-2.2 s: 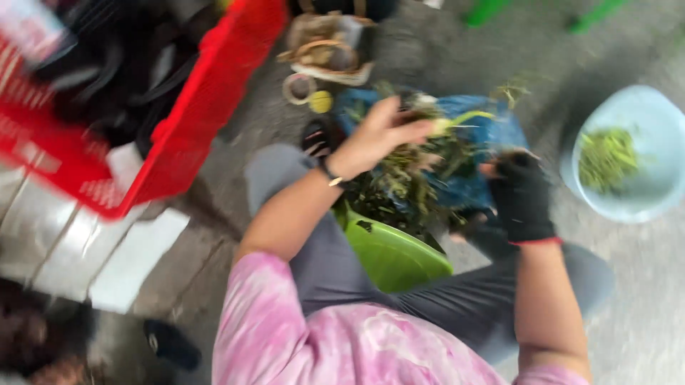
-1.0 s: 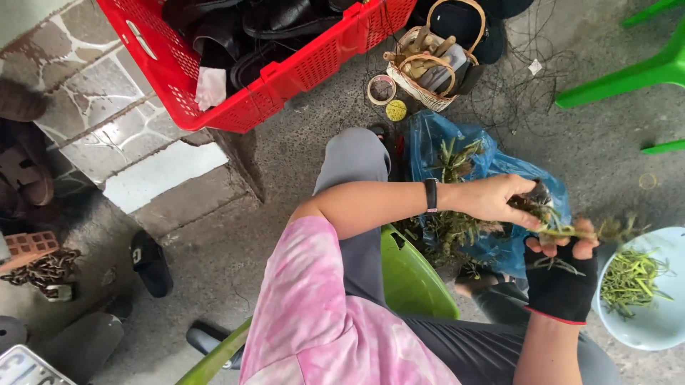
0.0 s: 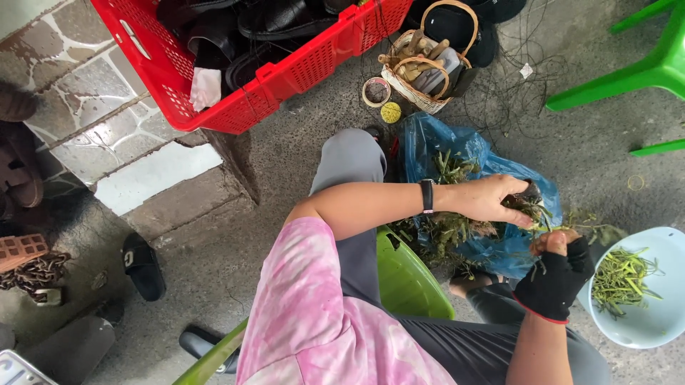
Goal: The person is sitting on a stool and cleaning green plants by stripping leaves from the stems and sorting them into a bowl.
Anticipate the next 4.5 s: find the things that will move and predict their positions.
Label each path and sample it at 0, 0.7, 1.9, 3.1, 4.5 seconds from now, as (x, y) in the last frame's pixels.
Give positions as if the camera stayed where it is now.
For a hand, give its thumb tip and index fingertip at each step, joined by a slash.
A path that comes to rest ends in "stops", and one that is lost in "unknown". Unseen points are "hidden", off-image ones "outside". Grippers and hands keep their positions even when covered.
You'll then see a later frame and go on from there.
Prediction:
leafy green plant stem with roots: (524, 214) (520, 203) (513, 248) (500, 233) hidden
green plant bunch with roots and yellow flower: hidden hidden hidden (535, 215) (564, 201)
left hand: (533, 227)/(508, 202) (544, 214)/(520, 203) (495, 237)/(505, 222) (485, 219)/(507, 202) (527, 154)/(540, 135)
right hand: (557, 234)/(545, 247) (578, 245)/(573, 245) (548, 264)/(546, 257) (493, 243)/(487, 230) (568, 230)/(580, 229)

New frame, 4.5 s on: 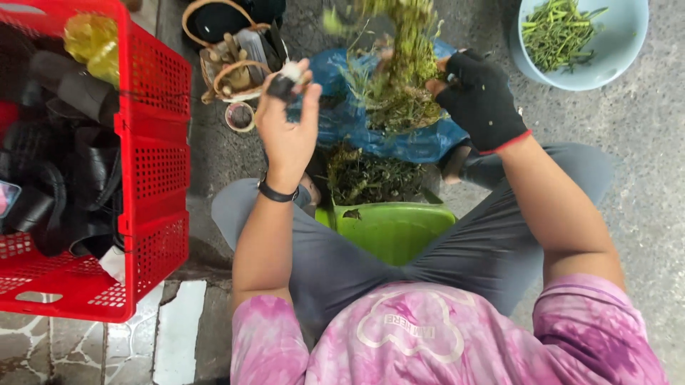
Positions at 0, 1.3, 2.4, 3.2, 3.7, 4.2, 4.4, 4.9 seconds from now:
green plant bunch with roots and yellow flower: (407, 64) (388, 94) (383, 101) (344, 84) (347, 91) (398, 127) (392, 119) (379, 127)
left hand: (313, 87)/(305, 65) (388, 121)/(382, 122) (374, 111)/(371, 101) (303, 88)/(294, 72) (317, 81)/(309, 76) (401, 149)/(402, 114) (399, 135)/(385, 91) (385, 120)/(381, 113)
right hand: (431, 83)/(438, 72) (393, 104)/(403, 107) (594, 27)/outside (418, 107)/(408, 101) (388, 137)/(393, 117) (419, 103)/(421, 105) (414, 101)/(419, 94) (419, 108)/(423, 91)

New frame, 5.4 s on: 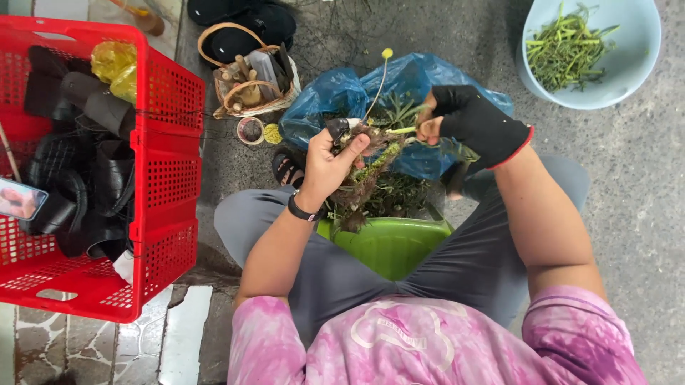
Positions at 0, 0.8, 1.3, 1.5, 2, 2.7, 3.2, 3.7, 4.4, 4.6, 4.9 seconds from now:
green plant bunch with roots and yellow flower: (369, 152) (359, 146) (356, 143) (355, 144) (363, 148) (352, 139) (354, 140) (358, 156) (359, 160) (351, 151) (340, 135)
left hand: (367, 137)/(366, 134) (351, 131)/(350, 130) (335, 124)/(335, 113) (333, 126)/(334, 115) (331, 129)/(333, 126) (314, 120)/(319, 119) (317, 122)/(323, 117) (345, 137)/(345, 135) (347, 131)/(330, 143) (331, 125)/(326, 138) (306, 111)/(305, 117)
right hand: (414, 132)/(417, 124) (408, 132)/(406, 116) (406, 126)/(408, 101) (395, 127)/(403, 109) (405, 115)/(407, 111) (409, 111)/(409, 103) (420, 93)/(417, 96) (392, 144)/(395, 141) (395, 138)/(390, 130) (398, 118)/(392, 106) (431, 93)/(425, 86)

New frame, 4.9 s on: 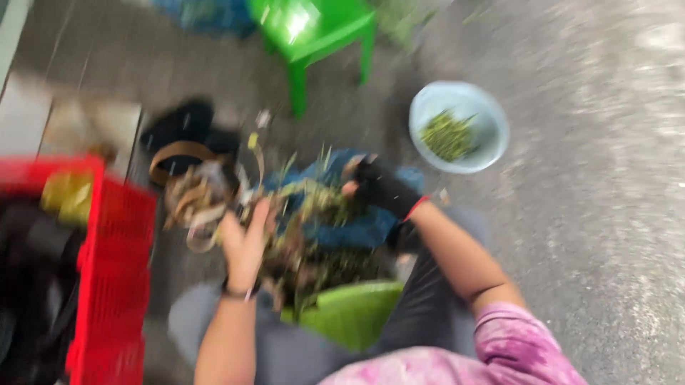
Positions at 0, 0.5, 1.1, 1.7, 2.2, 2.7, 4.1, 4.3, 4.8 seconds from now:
green plant bunch with roots and yellow flower: (287, 219) (299, 229) (293, 223) (306, 224) (310, 240) (310, 241) (281, 223) (298, 228) (291, 229)
left hand: (255, 204)/(255, 210) (290, 210)/(291, 214) (274, 208)/(277, 205) (300, 203)/(291, 218) (287, 208)/(294, 209) (291, 204)/(295, 209) (253, 206)/(256, 204) (283, 212)/(285, 214) (271, 213)/(272, 211)
right hand: (353, 176)/(347, 172) (326, 208)/(316, 193) (361, 163)/(360, 161) (327, 204)/(324, 198) (332, 207)/(330, 204) (332, 206)/(338, 206) (346, 177)/(341, 167) (322, 205)/(320, 193) (343, 196)/(340, 198)

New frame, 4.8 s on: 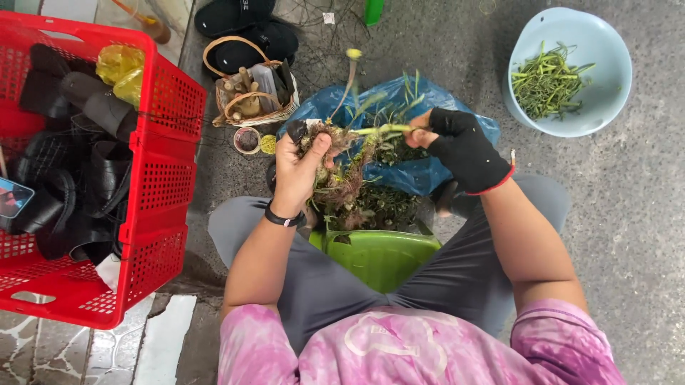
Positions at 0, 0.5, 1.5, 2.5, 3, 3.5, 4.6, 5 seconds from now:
green plant bunch with roots and yellow flower: (342, 158) (345, 159) (347, 162) (347, 161) (350, 161) (364, 168) (359, 166) (361, 161)
left hand: (324, 136)/(325, 133) (332, 141)/(329, 135) (340, 145)/(338, 143) (343, 144)/(340, 142) (341, 134)/(340, 135) (366, 151)/(363, 150) (362, 148)/(359, 148) (367, 152)/(361, 147)
right hand: (410, 133)/(406, 135) (399, 148)/(399, 139) (379, 147)/(378, 146) (397, 144)/(395, 133) (391, 132)/(383, 127) (379, 163)/(384, 154) (370, 157)/(374, 150) (381, 159)/(385, 153)

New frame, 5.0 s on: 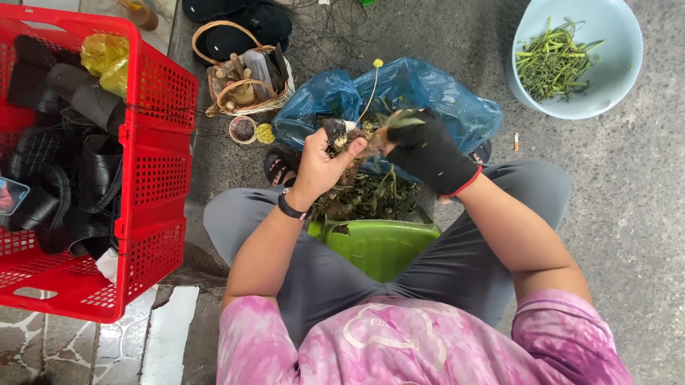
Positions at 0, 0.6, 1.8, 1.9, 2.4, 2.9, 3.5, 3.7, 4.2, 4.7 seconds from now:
green plant bunch with roots and yellow flower: (355, 152) (350, 153) (337, 144) (334, 139) (339, 121) (380, 103) (370, 116) (392, 109) (385, 111) (375, 129)
left hand: (361, 142)/(355, 137) (357, 141)/(351, 134) (327, 124)/(327, 111) (325, 121)/(315, 128) (315, 120)/(326, 98) (369, 144)/(360, 118) (365, 144)/(340, 115) (392, 140)/(394, 118) (384, 155)/(371, 144) (370, 155)/(376, 145)
right hand: (376, 149)/(380, 142) (376, 140)/(375, 127) (598, 43)/(615, 26) (601, 50)/(642, 22) (340, 162)/(340, 152) (370, 118)/(374, 114) (444, 85)/(438, 106) (415, 129)/(410, 103) (411, 95)/(418, 102) (405, 120)/(395, 150)

